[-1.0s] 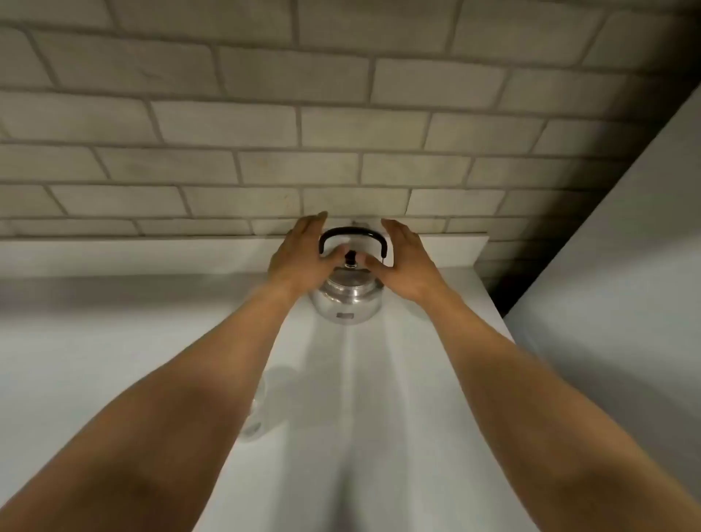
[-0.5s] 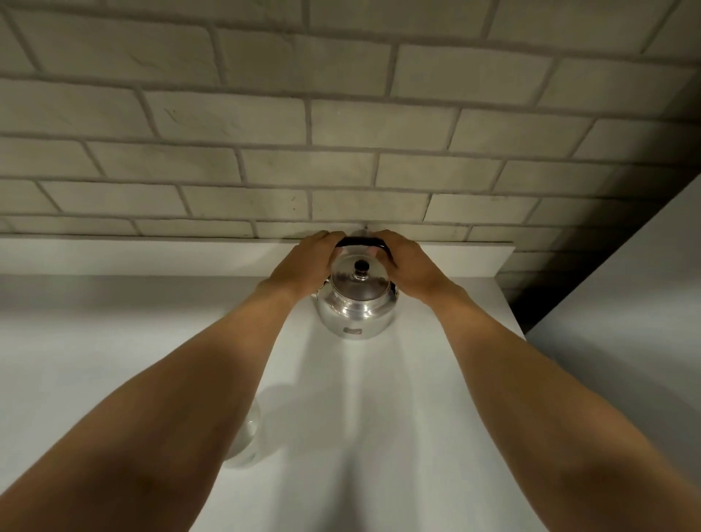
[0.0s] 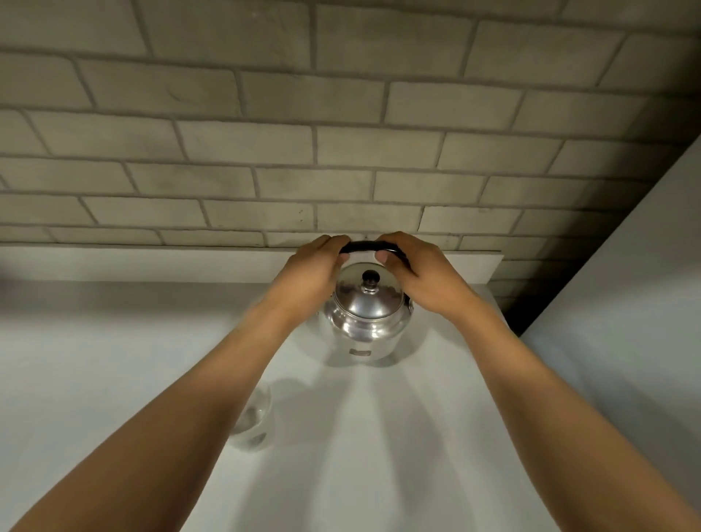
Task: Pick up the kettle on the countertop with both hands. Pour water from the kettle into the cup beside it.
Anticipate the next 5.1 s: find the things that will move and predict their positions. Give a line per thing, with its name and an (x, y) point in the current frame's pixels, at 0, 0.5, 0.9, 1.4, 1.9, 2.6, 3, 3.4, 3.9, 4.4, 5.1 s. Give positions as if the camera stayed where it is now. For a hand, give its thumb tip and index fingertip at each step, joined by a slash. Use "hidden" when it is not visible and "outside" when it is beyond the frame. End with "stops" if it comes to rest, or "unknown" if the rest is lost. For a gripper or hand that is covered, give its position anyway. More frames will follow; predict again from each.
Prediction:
silver metal kettle with black handle: (367, 309) (384, 399) (383, 444) (362, 425) (349, 404) (353, 394) (349, 390) (350, 387) (350, 381) (350, 380) (353, 373)
left hand: (341, 254)/(346, 248) (352, 335)/(359, 315) (378, 474)/(359, 400) (358, 440)/(329, 372) (339, 412)/(305, 356) (337, 401)/(302, 352) (338, 397)/(301, 348) (338, 393)/(299, 345) (335, 388)/(297, 343) (334, 388)/(296, 341) (330, 384)/(298, 341)
right hand: (383, 251)/(374, 248) (382, 329)/(393, 326) (374, 372)/(388, 364) (316, 350)/(334, 331) (262, 340)/(282, 316) (227, 358)/(249, 327) (222, 357)/(236, 325) (218, 356)/(233, 326) (213, 353)/(227, 322) (208, 353)/(226, 323) (211, 345)/(228, 317)

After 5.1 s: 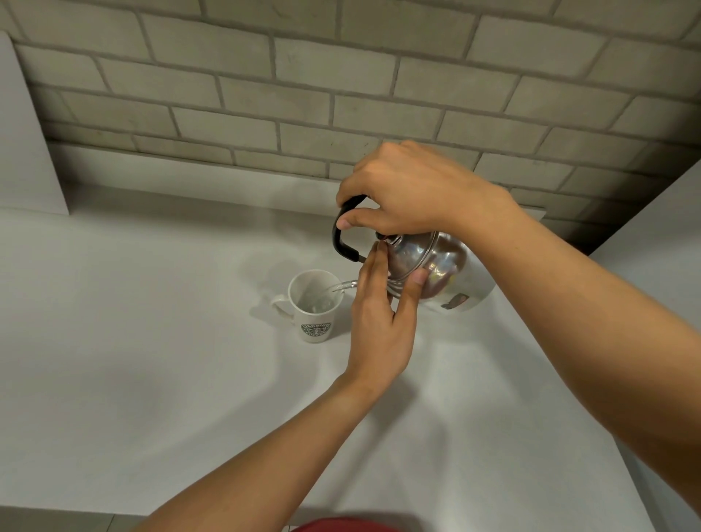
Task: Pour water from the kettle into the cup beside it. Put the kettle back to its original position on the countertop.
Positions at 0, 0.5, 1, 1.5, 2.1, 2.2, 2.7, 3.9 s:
silver metal kettle with black handle: (434, 261) (433, 258) (429, 259) (427, 276) (449, 293) (452, 291) (427, 262) (392, 227)
left hand: (416, 265)/(381, 238) (415, 263)/(383, 238) (409, 263)/(378, 237) (419, 279)/(386, 243) (418, 243)/(405, 200) (427, 235)/(427, 201) (403, 209)/(415, 195) (374, 188)/(378, 180)
right hand: (330, 217)/(336, 203) (326, 214)/(330, 198) (322, 214)/(327, 200) (361, 209)/(364, 197) (455, 230)/(453, 219) (463, 232)/(460, 220) (459, 209)/(449, 195) (423, 205)/(421, 188)

